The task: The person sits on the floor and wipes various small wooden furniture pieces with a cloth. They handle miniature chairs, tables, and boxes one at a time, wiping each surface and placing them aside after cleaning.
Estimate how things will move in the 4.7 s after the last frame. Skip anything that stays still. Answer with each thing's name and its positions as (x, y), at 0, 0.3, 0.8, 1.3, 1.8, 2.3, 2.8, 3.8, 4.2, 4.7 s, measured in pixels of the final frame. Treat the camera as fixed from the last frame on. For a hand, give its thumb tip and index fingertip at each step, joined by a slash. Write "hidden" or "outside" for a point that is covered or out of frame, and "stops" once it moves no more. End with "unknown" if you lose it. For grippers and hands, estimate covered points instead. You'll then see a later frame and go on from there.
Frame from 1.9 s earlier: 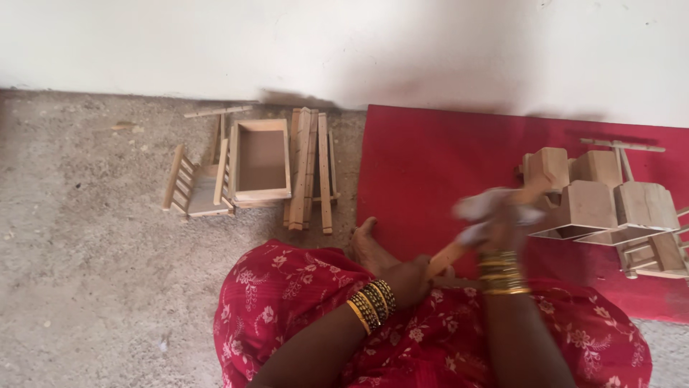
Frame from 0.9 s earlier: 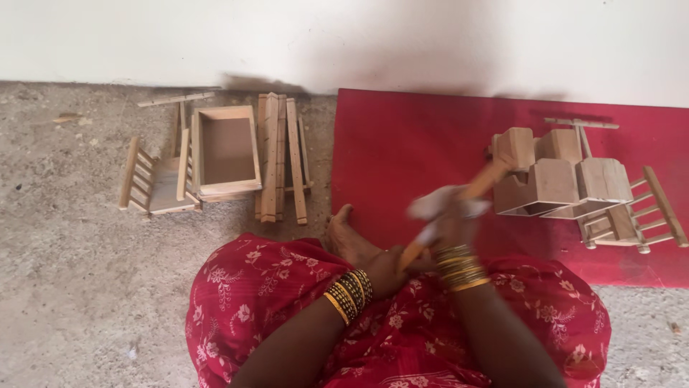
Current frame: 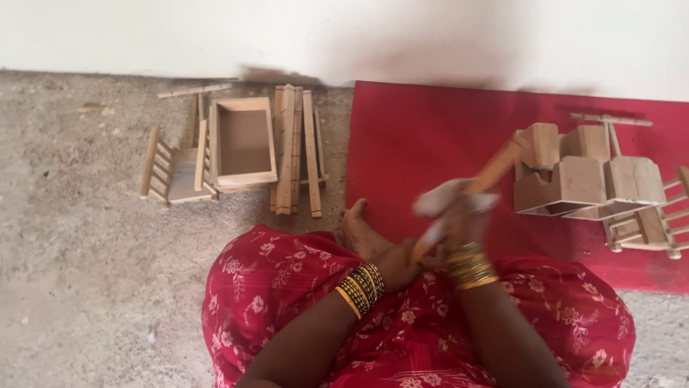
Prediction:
pale grey cloth: (447, 202) (502, 190) (483, 198) (481, 199) (570, 200) (452, 211) (448, 190) (435, 203) (480, 194) (471, 186)
long flat wooden stick: (469, 197) (480, 219) (305, 138) (295, 142) (298, 154) stops
wooden toy truck: (558, 172) (558, 172) (558, 172) (558, 172) (552, 169) (490, 187) (478, 186) (468, 187) (443, 196) (442, 197)
left hand: (421, 262)/(415, 253) (427, 272)/(423, 258) (318, 187)/(296, 172) (308, 188)/(288, 166) (333, 191)/(319, 170) (382, 208)/(376, 187) (432, 241)/(413, 189) (450, 231)/(420, 186) (436, 230)/(399, 184) (435, 227)/(398, 185)
right hand: (469, 186)/(457, 196) (530, 185)/(517, 188) (512, 188)/(504, 190) (506, 183)/(503, 184) (579, 186)/(569, 191) (467, 199)/(459, 201) (440, 209)/(461, 174) (441, 240)/(449, 216) (490, 187)/(489, 180) (443, 202)/(446, 175)

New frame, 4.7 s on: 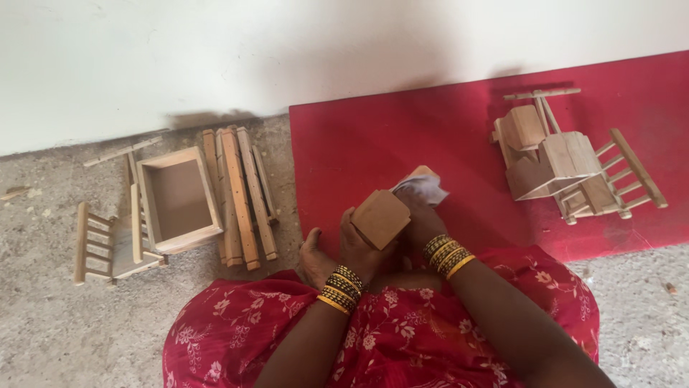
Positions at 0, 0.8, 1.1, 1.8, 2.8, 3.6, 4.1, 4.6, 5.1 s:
pale grey cloth: (424, 189) (422, 170) (424, 173) (447, 161) (423, 194) (363, 225) (410, 208) (449, 181) (418, 206)
wooden toy truck: (393, 211) (391, 211) (390, 214) (393, 210) (366, 202) (366, 199) (366, 200) (395, 218) (409, 223)
left hand: (395, 241)/(349, 207) (397, 241)/(353, 206) (396, 242)/(354, 206) (397, 242)/(354, 207) (347, 209)/(316, 212) (347, 209)/(315, 210) (344, 208)/(312, 212) (393, 248)/(358, 209) (404, 256)/(371, 217)
right hand: (401, 210)/(398, 183) (394, 199)/(395, 169) (403, 199)/(409, 159) (407, 192)/(419, 166) (423, 191)/(427, 174) (356, 235)/(361, 225) (414, 193)/(415, 191) (448, 183)/(445, 180) (396, 223)/(389, 213)

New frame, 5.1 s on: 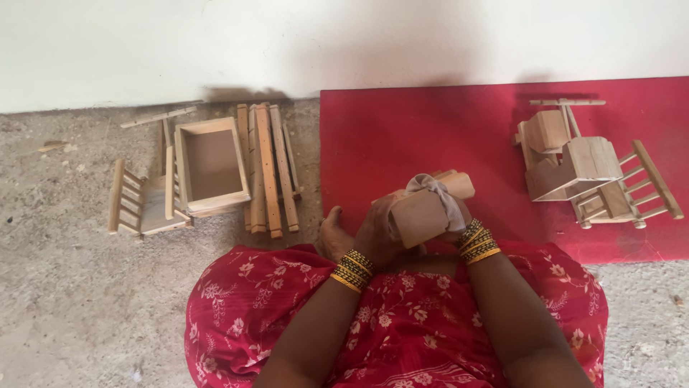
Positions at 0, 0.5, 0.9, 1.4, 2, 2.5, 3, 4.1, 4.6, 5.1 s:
pale grey cloth: (439, 194) (500, 177) (409, 184) (471, 194) (461, 213) (460, 217) (461, 219) (523, 186) (564, 181) (521, 191)
wooden toy truck: (428, 209) (431, 219) (433, 223) (430, 217) (394, 197) (288, 162) (97, 240) (107, 293) (124, 281) (129, 286)
wooden toy truck: (570, 156) (570, 156) (570, 156) (570, 156) (570, 156) (570, 156) (570, 156) (570, 156) (569, 153) (516, 163)
left hand: (420, 241)/(393, 199) (419, 247)/(424, 228) (416, 248)/(427, 230) (417, 246)/(421, 227) (397, 226)/(351, 191) (284, 194)/(231, 191) (120, 253)/(50, 303) (109, 291)/(42, 353) (129, 271)/(55, 348) (241, 207)/(212, 205)
right hand: (416, 208)/(409, 198) (506, 152)/(515, 133) (412, 199)/(396, 188) (465, 206)/(463, 200) (466, 208)/(463, 190) (461, 211)/(466, 196) (465, 217)/(467, 197) (543, 172)/(543, 173) (594, 158)/(591, 164) (530, 173)/(535, 173)

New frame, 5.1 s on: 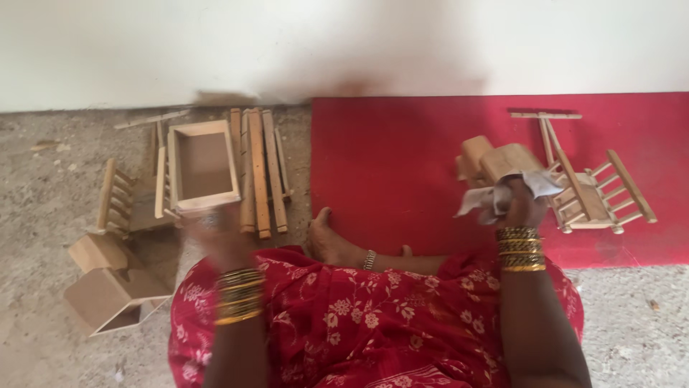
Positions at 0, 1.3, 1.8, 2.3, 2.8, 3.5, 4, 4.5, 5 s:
pale grey cloth: (504, 196) (395, 202) (445, 196) (405, 226) (466, 208) (404, 212) (407, 213) (399, 215) (389, 226)
wooden toy truck: (498, 169) (411, 184) (408, 192) (409, 188) (408, 187) (404, 199) (395, 197) (381, 193) (380, 192)
left hand: (230, 206)/(202, 204) (397, 254)/(389, 228) (392, 254)/(380, 215) (381, 245)/(375, 212) (432, 225)/(404, 176) (397, 235)/(378, 200) (396, 227)/(370, 197) (383, 220)/(352, 194) (378, 219)/(348, 194)
right hand: (511, 179)/(517, 179) (398, 245)/(397, 201) (437, 207)/(453, 184) (413, 251)/(404, 237) (467, 209)/(472, 205) (406, 219)/(418, 203) (404, 220)/(413, 205) (395, 237)/(396, 225) (389, 227)/(397, 216)

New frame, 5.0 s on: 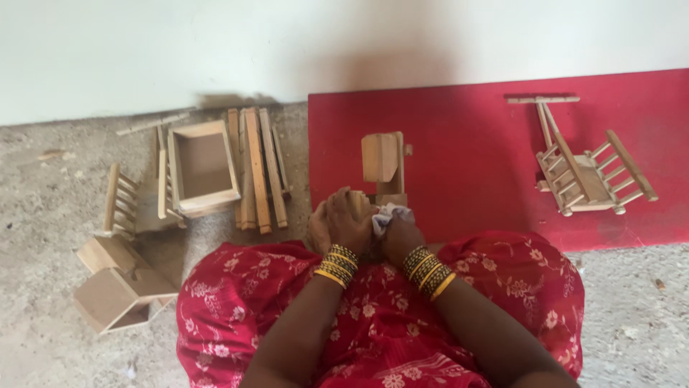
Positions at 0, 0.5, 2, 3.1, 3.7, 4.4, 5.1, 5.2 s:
pale grey cloth: (390, 218) (393, 201) (389, 194) (450, 169) (396, 175) (358, 191) (347, 182) (347, 178)
wooden toy truck: (378, 183) (366, 181) (366, 182) (393, 193) (381, 199) (391, 199) stops
left hand: (377, 210)/(347, 187) (366, 204)/(338, 189) (363, 205)/(337, 191) (405, 235)/(403, 221) (405, 237)/(404, 217) (403, 238)/(401, 205) (403, 246)/(403, 218) (400, 247)/(402, 217)
right hand: (389, 218)/(398, 207) (386, 206)/(389, 211) (392, 198)/(388, 203) (463, 163)/(457, 165) (397, 183)/(399, 182) (368, 196)/(371, 197) (354, 188)/(357, 188) (348, 187)/(351, 185)

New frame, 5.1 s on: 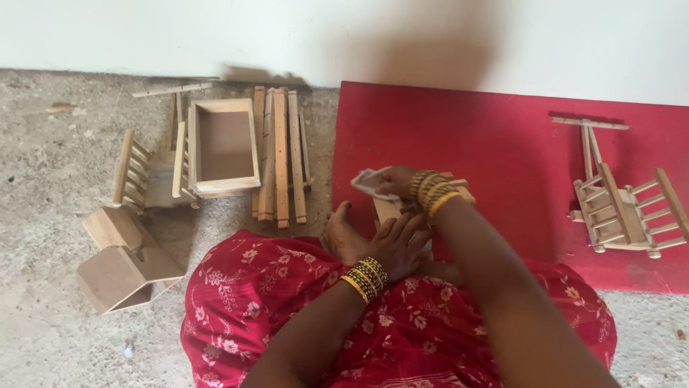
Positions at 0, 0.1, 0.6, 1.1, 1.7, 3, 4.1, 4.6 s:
pale grey cloth: (371, 182) (371, 177) (371, 185) (454, 177) (428, 199) (485, 197) (486, 203) (482, 205)
wooden toy truck: (416, 207) (417, 206) (418, 204) (415, 207) (418, 208) (418, 207) (141, 188) (155, 207)
left hand: (422, 259)/(427, 231) (419, 258)/(426, 229) (421, 256)/(429, 230) (423, 249)/(428, 231) (421, 252)/(426, 229) (419, 248)/(425, 213) (176, 215)/(118, 221) (179, 203)/(138, 212)
right hand: (378, 190)/(380, 189) (371, 187)/(374, 185) (376, 191)/(379, 190) (449, 195)/(449, 194) (413, 213)/(405, 199) (469, 207)/(476, 202) (478, 203)/(487, 200) (477, 206)/(482, 204)

